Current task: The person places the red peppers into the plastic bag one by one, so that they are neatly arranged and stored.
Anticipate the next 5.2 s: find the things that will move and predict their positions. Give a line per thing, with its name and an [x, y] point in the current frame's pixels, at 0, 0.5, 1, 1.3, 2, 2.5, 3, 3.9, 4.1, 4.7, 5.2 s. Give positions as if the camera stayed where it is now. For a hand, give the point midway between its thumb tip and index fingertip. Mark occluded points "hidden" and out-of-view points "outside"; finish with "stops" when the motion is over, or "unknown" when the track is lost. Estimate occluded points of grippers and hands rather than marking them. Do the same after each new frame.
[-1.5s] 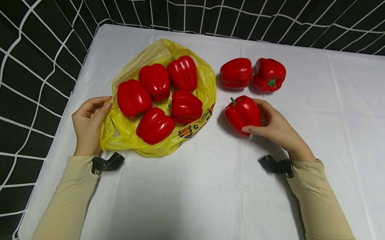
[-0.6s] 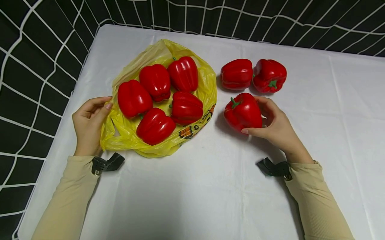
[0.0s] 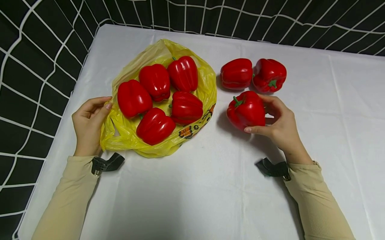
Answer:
red bell pepper: [246, 111] [242, 111] [231, 92] [212, 80] [169, 74] [142, 79] [144, 81] [139, 74] stops
left hand: [127, 102] [127, 101] [127, 101] [127, 101] [126, 100] [118, 97] [113, 95] [115, 97] unknown
right hand: [253, 112] [250, 111] [239, 94] [221, 84] [183, 79] [159, 82] [159, 83] [157, 78] [162, 80] [205, 79] [236, 72]

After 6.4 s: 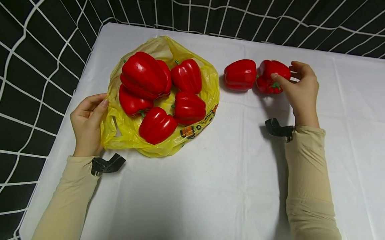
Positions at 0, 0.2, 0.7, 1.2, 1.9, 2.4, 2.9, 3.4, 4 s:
red bell pepper: [273, 77] [273, 77] [274, 77] [274, 76] [282, 67] [283, 62] [278, 59] [235, 65] [189, 70]
right hand: [283, 72] [280, 74] [277, 77] [277, 77] [284, 70] [285, 66] [279, 63] [242, 70] [200, 74]

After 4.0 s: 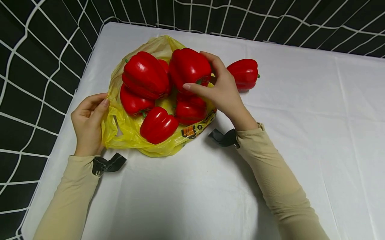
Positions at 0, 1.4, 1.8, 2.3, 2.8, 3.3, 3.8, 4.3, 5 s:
right hand: [202, 74] [205, 74] [219, 71] [239, 66] [265, 62] [261, 70] [255, 74] [250, 76] [248, 77]

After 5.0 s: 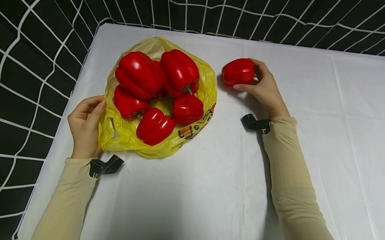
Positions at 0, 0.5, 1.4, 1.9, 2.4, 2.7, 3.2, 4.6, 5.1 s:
red bell pepper: [238, 73] [242, 69] [243, 56] [244, 53] [225, 60] [202, 72] [154, 106] [134, 110] [132, 114]
right hand: [245, 76] [248, 73] [250, 61] [250, 59] [235, 64] [214, 77] [174, 106] [152, 109] [196, 78]

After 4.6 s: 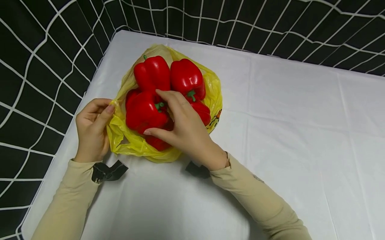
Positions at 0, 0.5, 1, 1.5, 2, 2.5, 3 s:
right hand: [163, 113] [208, 87] [220, 89] [222, 88] [232, 79] [233, 78] unknown

